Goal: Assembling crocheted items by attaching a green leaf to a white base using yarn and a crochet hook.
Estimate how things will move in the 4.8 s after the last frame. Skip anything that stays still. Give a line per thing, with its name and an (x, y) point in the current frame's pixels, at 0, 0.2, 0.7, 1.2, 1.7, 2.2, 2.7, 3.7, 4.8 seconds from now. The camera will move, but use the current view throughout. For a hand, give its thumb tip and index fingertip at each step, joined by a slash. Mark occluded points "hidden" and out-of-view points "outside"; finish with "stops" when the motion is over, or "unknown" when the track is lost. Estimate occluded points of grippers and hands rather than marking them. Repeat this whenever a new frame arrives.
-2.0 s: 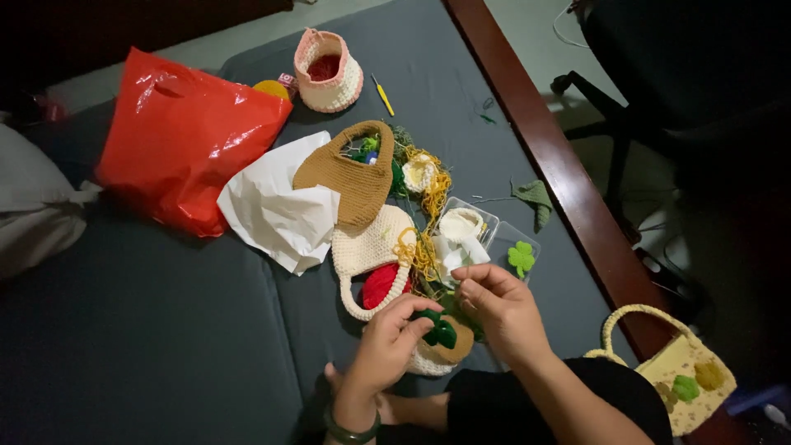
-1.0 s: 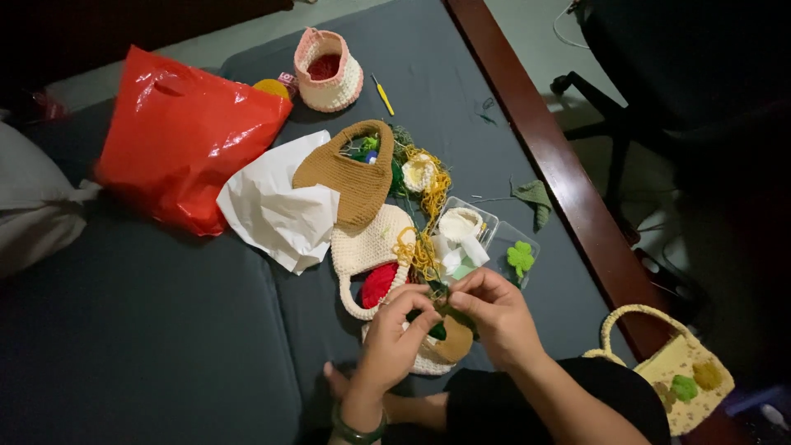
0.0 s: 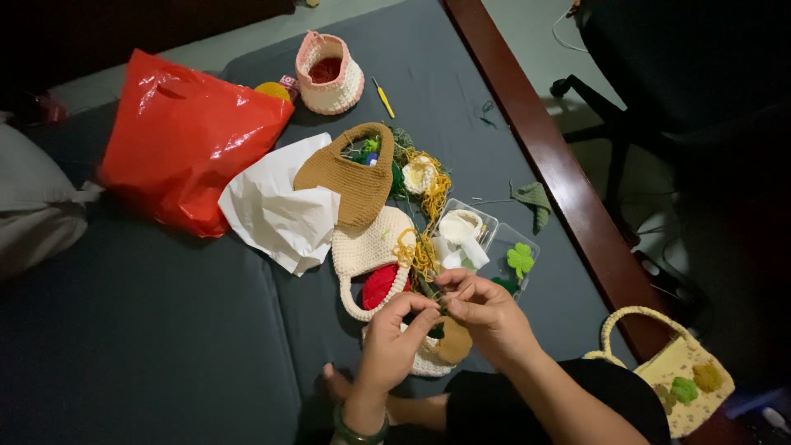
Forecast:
dark green crocheted leaf: (435, 329) (438, 327) (432, 326) (371, 344) (354, 366) hidden hidden (348, 336) hidden
dark green yarn strand: hidden hidden hidden hidden hidden (490, 339) (456, 326) (413, 274) (429, 275)
left hand: (433, 315)/(436, 311) (435, 317)/(438, 314) (430, 313)/(432, 316) (381, 299)/(385, 301) (336, 318)/(349, 329) (361, 323)/(361, 325) (389, 328)/(382, 326) (338, 294)/(339, 296) (342, 304)/(342, 308)
right hand: (451, 306)/(464, 313) (449, 307)/(461, 314) (454, 299)/(463, 306) (465, 289)/(460, 283) (434, 362)/(432, 365) (425, 374)/(425, 377) (498, 343)/(508, 335) (494, 268)/(502, 280) (576, 217)/(568, 232)

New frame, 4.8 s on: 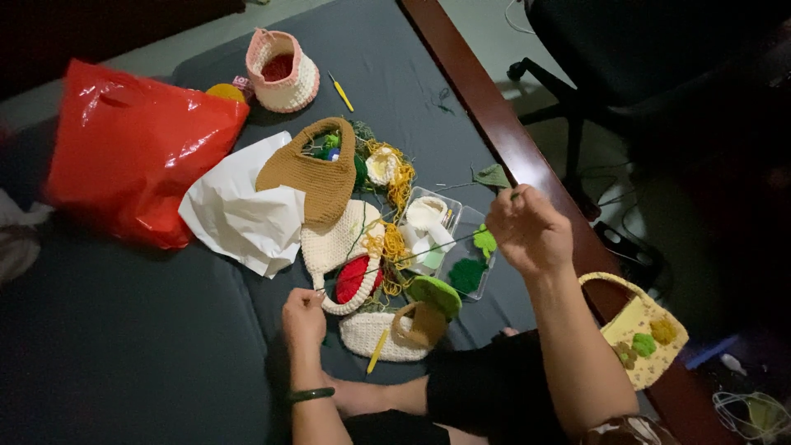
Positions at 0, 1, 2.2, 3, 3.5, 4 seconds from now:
dark green yarn strand: (402, 260) (389, 289) (395, 298) (392, 298) (393, 291) (390, 290)
left hand: (318, 298)/(319, 301) (400, 304)/(382, 281) (408, 308)/(397, 281) (392, 306)/(391, 289) (386, 302)/(384, 297) (385, 302)/(385, 305)
right hand: (531, 188)/(525, 203) (413, 305)/(390, 274) (397, 300)/(397, 300) (398, 298)/(399, 300) (399, 293)/(397, 296) (397, 294)/(394, 295)

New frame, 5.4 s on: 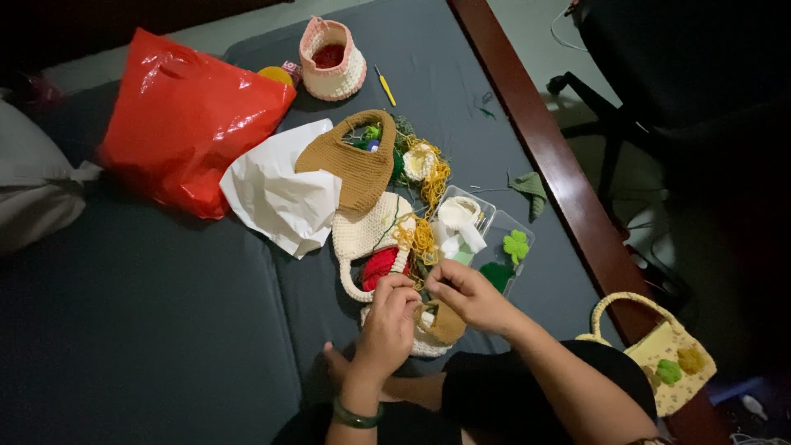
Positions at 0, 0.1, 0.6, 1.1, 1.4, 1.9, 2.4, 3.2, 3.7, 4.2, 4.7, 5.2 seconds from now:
right hand: (434, 288)/(430, 289) (432, 288)/(430, 290) (428, 283)/(412, 272) (429, 288)/(433, 299) (430, 290)/(423, 291) (435, 282)/(411, 282) (439, 287)/(433, 269) (425, 296)/(435, 304) (433, 293)/(433, 304) (434, 300)/(431, 300) (428, 302)/(427, 298) (429, 304)/(413, 287)

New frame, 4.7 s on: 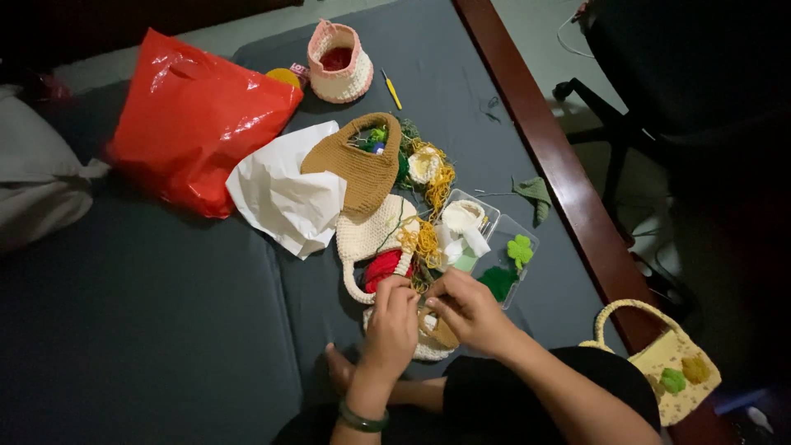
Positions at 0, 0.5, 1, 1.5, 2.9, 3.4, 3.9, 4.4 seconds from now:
dark green crocheted leaf: hidden hidden hidden (429, 338) (420, 325) (431, 320) (424, 328) (437, 330)
left hand: (415, 302)/(416, 292) (422, 309)/(419, 299) (423, 304)/(420, 306) (411, 296)/(421, 287) (413, 303)/(418, 303) (419, 308)/(420, 302) (418, 318)/(414, 311) (428, 321)/(425, 316)
right hand: (431, 303)/(431, 300) (432, 306)/(417, 288) (436, 296)/(429, 292) (433, 310)/(423, 299) (432, 297)/(417, 293) (430, 307)/(432, 307) (434, 317)/(424, 311) (443, 321)/(438, 319)

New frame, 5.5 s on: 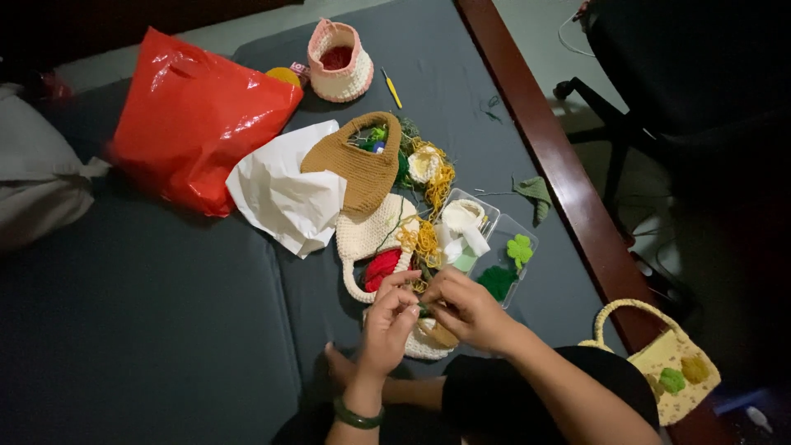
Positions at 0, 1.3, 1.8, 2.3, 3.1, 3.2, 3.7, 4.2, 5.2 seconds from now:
dark green crocheted leaf: (424, 311) (399, 324) (400, 325) (401, 321) (411, 315) (412, 314) (417, 311) (409, 321) (429, 337)
dark green yarn strand: (421, 302) (426, 305) (431, 304) (426, 303) (419, 298) (419, 297) (427, 294) (439, 299) (431, 291)
left hand: (417, 311)/(421, 308) (414, 320)/(415, 313) (420, 320)/(419, 303) (420, 314)/(418, 308) (407, 298)/(412, 294) (401, 301)/(410, 295) (409, 297)/(413, 281) (430, 318)/(433, 305) (414, 301)/(422, 300)
right hand: (435, 311)/(425, 303) (446, 315)/(440, 313) (452, 304)/(450, 305) (441, 322)/(421, 276) (432, 301)/(434, 305) (433, 301)/(436, 306) (448, 306)/(440, 282) (449, 311)/(441, 286) (452, 287)/(449, 266)

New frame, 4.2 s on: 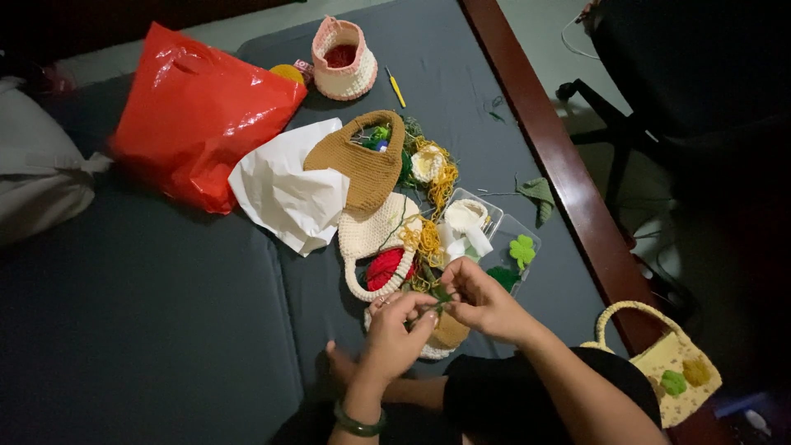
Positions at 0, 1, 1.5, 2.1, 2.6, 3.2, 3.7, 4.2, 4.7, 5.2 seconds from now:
dark green crocheted leaf: (412, 321) (431, 337) (428, 334) (425, 331) (418, 314) (416, 323) (416, 324) hidden hidden hidden
dark green yarn strand: (441, 299) (433, 291) (437, 293) (435, 301) (417, 292) (425, 294) (422, 294) (429, 294) (419, 299) (423, 300)
left hand: (432, 318)/(436, 305) (416, 301)/(424, 300) (432, 322)/(434, 318) (421, 318)/(420, 320) (407, 297)/(410, 289) (427, 302)/(428, 295) (415, 298)/(422, 299) (416, 308)/(423, 300) (412, 303)/(407, 305) (423, 317)/(414, 317)
right hand: (451, 312)/(444, 286) (455, 287)/(452, 266) (437, 306)/(434, 267) (452, 287)/(450, 284) (430, 298)/(425, 297) (431, 297)/(432, 302) (428, 302)/(430, 308) (438, 289)/(439, 296) (434, 302)/(436, 320) (438, 297)/(421, 271)

